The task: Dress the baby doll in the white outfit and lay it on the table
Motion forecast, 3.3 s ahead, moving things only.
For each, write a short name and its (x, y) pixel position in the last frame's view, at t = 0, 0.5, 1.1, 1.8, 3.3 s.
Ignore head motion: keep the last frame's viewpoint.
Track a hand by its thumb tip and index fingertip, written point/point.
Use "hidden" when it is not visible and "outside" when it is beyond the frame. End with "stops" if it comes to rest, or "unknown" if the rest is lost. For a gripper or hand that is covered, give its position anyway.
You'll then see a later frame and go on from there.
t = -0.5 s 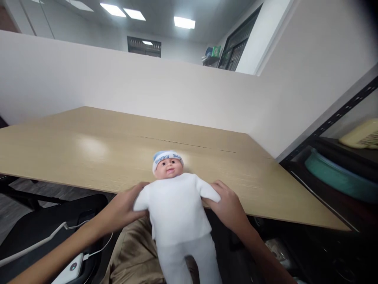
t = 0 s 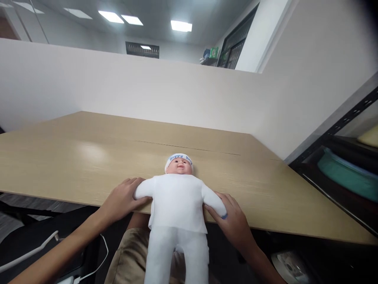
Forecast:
baby doll in white outfit: (178, 216) (176, 178) (176, 148) stops
left hand: (149, 194)/(147, 185) (156, 165)/(150, 162) (161, 140)/(156, 138) (150, 140)/(148, 135) (145, 136)/(144, 138)
right hand: (209, 203)/(210, 195) (198, 170)/(200, 168) (191, 143)/(193, 143) (200, 146)/(201, 143) (207, 146)/(206, 147)

